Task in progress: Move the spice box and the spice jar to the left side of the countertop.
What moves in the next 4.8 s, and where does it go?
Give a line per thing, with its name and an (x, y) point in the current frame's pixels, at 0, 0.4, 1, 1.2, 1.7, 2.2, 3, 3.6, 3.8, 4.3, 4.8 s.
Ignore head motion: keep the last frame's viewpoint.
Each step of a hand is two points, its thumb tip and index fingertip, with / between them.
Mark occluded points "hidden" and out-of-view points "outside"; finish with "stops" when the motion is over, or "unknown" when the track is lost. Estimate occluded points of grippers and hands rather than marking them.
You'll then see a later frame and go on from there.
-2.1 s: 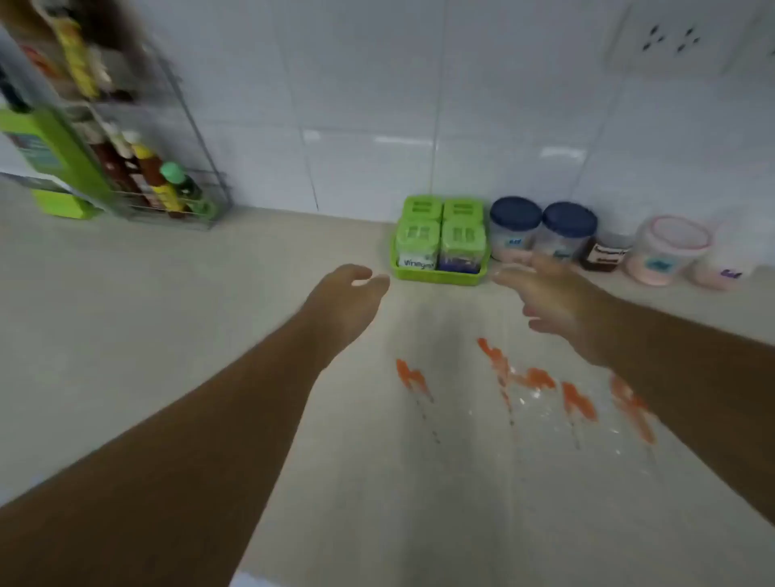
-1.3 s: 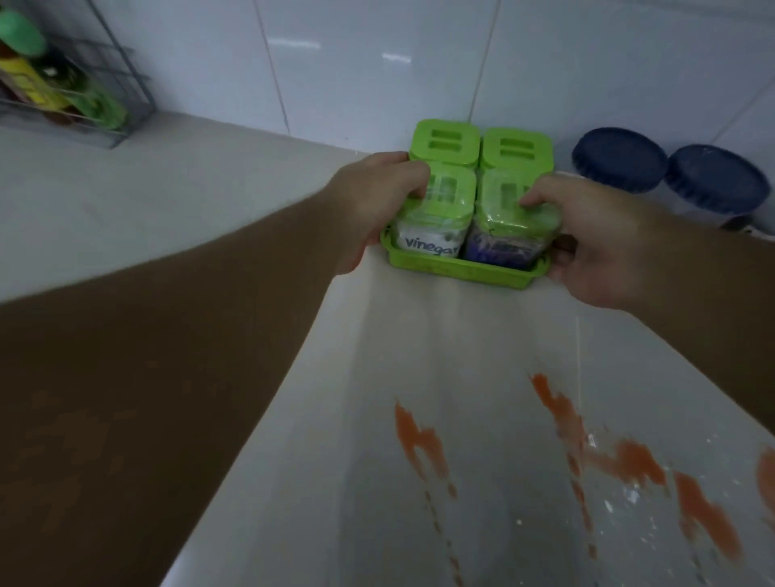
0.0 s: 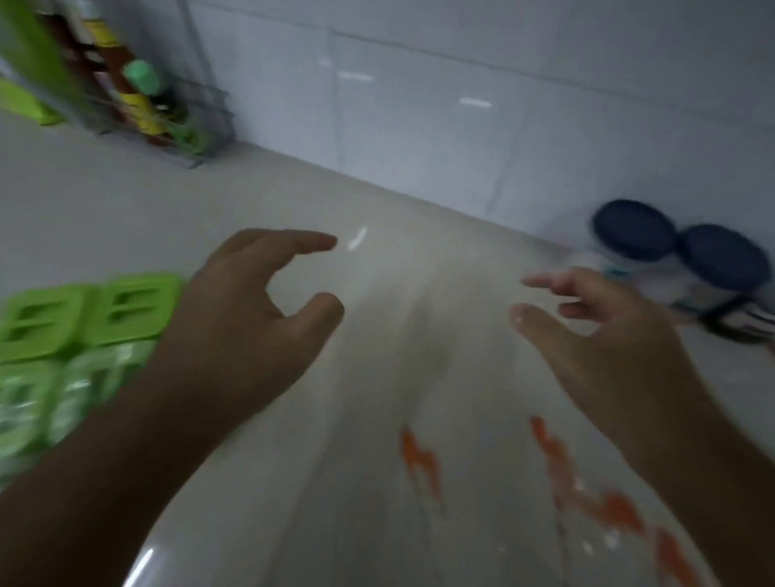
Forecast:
blue-lidded jar labeled MSG: (627, 248) (566, 243) (473, 235) (310, 242) (256, 258) (251, 253) (242, 245) stops
blue-lidded jar labeled Sugar: (714, 269) (652, 260) (552, 246) (379, 246) (328, 253) (329, 250) stops
white-capped bottle of dark seasoning: (741, 318) (741, 318) (741, 318) (741, 318) (741, 318) (741, 318) (676, 300) (250, 317) (254, 315) hidden hidden
clear jar with red-rimmed lid: outside outside outside outside outside outside (770, 316) (324, 327) (331, 328) hidden hidden

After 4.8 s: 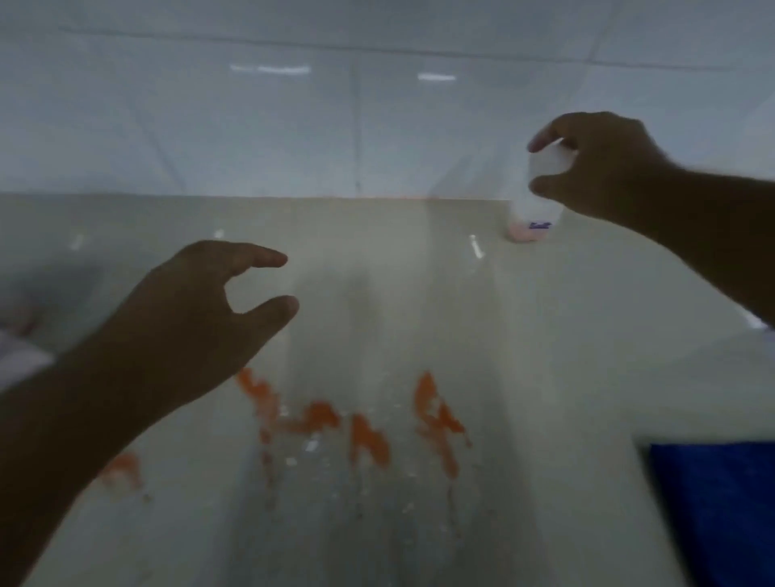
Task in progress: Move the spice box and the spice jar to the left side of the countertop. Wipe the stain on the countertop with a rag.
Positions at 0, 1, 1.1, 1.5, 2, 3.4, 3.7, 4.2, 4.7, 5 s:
white bottle labeled Salt: (540, 194) outside outside outside stops
blue rag with black trim: (721, 514) (721, 514) (721, 514) (721, 514) (735, 507) (718, 531) (632, 369) (666, 561) (567, 361) (617, 569)
left hand: (299, 302)/(291, 259) outside outside outside/(198, 521) outside/(610, 520) (616, 567)/(584, 489) (619, 576)/(583, 492) outside/(406, 530) outside/(402, 524) outside/(401, 523)
right hand: (536, 186)/(533, 154) outside outside (456, 506)/(451, 444) (757, 557)/(735, 484) (691, 556)/(661, 478) (602, 384)/(593, 336) outside/(596, 519) (508, 368)/(513, 318) outside/(531, 513)

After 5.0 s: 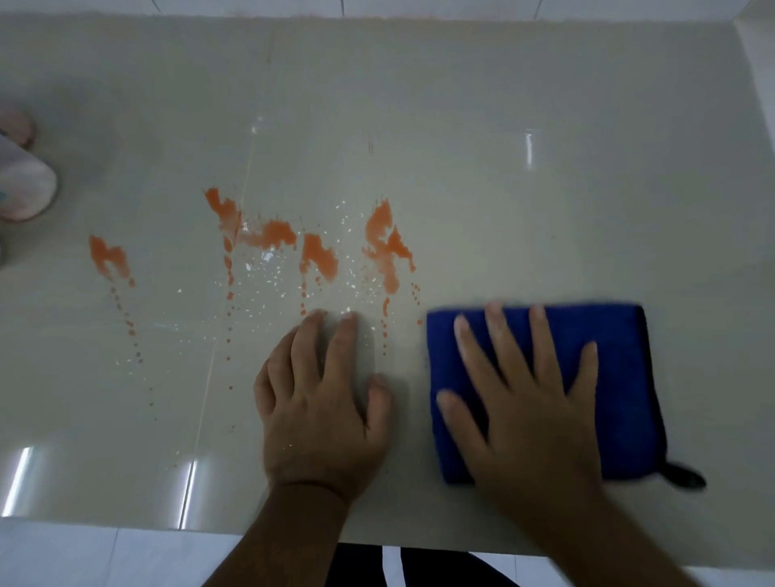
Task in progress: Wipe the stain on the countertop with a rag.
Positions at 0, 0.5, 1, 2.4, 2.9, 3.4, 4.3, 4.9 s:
blue rag with black trim: (545, 392) (510, 224) (458, 328) (366, 269) (360, 322) (337, 216) (282, 379) (258, 216)
left hand: (373, 380)/(342, 321) (374, 382)/(345, 321) (315, 399)/(295, 320) (283, 387)/(272, 323) (283, 388)/(272, 324) (282, 386)/(273, 325) (172, 359)/(150, 304) (180, 359)/(157, 304)
right hand: (447, 394)/(464, 329) (435, 210)/(458, 161) (396, 315)/(419, 256) (340, 277)/(367, 224) (328, 342)/(355, 281) (323, 223)/(346, 172) (269, 374)/(303, 317) (257, 228)/(287, 178)

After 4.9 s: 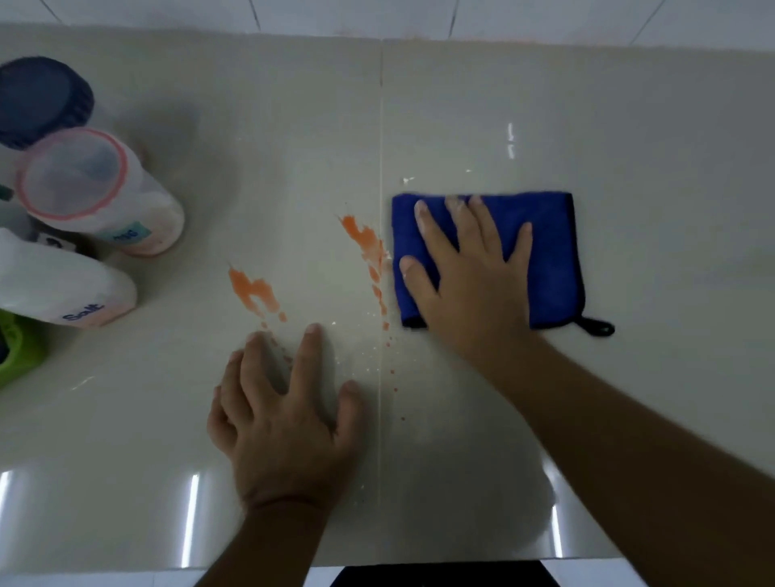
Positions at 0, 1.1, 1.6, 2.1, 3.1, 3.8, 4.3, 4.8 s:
blue rag with black trim: (487, 259) (438, 321) (407, 339) (390, 307) (330, 311) (297, 227) (322, 405) (295, 193)
left hand: (347, 393)/(309, 337) (328, 404)/(295, 335) (224, 387)/(194, 325) (227, 386)/(196, 323) (199, 393)/(185, 327) (175, 412)/(160, 353) stops
right hand: (413, 258)/(429, 206) (364, 319)/(383, 262) (321, 336)/(356, 276) (315, 309)/(338, 252) (248, 317)/(275, 259) (211, 225)/(234, 174) (239, 412)/(262, 346) (218, 206)/(222, 156)

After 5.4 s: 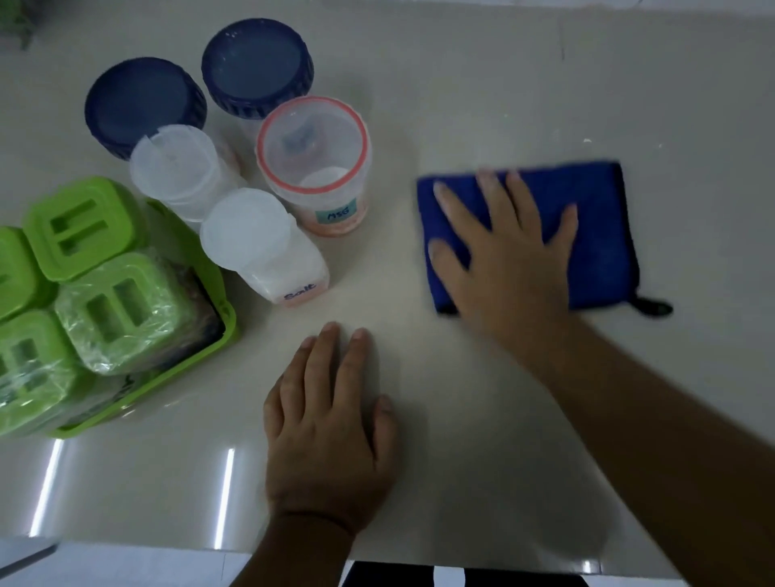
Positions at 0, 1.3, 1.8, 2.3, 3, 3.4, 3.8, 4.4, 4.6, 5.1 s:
blue rag with black trim: (528, 237) (648, 333) (661, 278) (652, 277) (583, 134) (679, 344) (670, 106) outside outside outside
left hand: (377, 401)/(353, 338) (379, 406)/(351, 342) (485, 286)/(454, 235) (485, 287)/(452, 235) (485, 285)/(451, 234) (485, 285)/(451, 234) (489, 288)/(458, 234) (605, 297)/(567, 242) (637, 294)/(599, 240) (634, 293)/(598, 240)
right hand: (441, 243)/(446, 189) (551, 341)/(559, 277) (565, 274)/(573, 218) (555, 291)/(558, 229) (503, 138)/(508, 89) (566, 356)/(571, 289) (591, 104)/(597, 59) (680, 393)/(680, 322) (713, 187)/(721, 136) (755, 346)/(757, 280)

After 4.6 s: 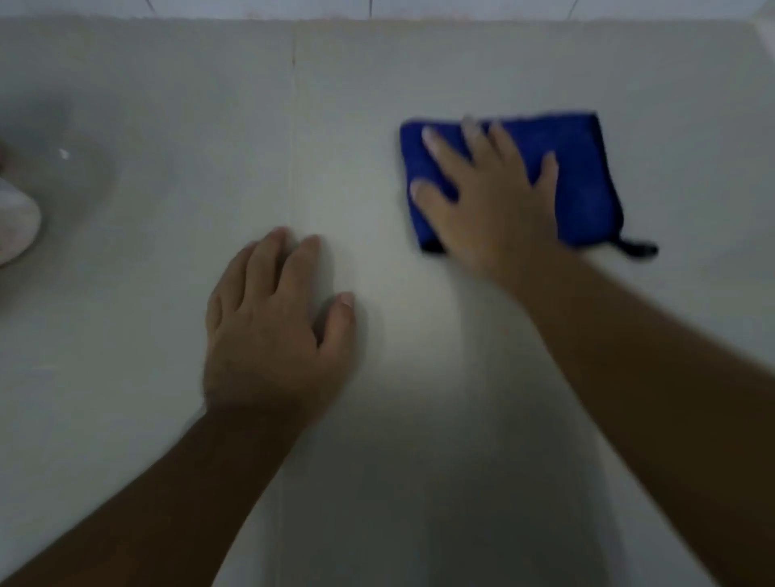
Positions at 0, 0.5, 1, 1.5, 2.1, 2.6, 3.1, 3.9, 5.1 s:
blue rag with black trim: (510, 182) (566, 325) (530, 120) (570, 379) (498, 125) (434, 172) (413, 156) (554, 255) outside
left hand: (339, 299)/(306, 244) (340, 298)/(308, 244) (343, 299)/(309, 243) (338, 301)/(304, 245) (345, 303)/(314, 247) (281, 202)/(245, 160) (280, 199)/(243, 155) (299, 220)/(256, 179) (509, 323)/(469, 264)
right hand: (423, 178)/(435, 127) (462, 344)/(471, 271) (452, 120)/(462, 75) (467, 396)/(479, 318) (413, 121)/(426, 72) (338, 174)/(348, 116) (323, 164)/(337, 108) (458, 273)/(464, 207) (667, 329)/(664, 261)

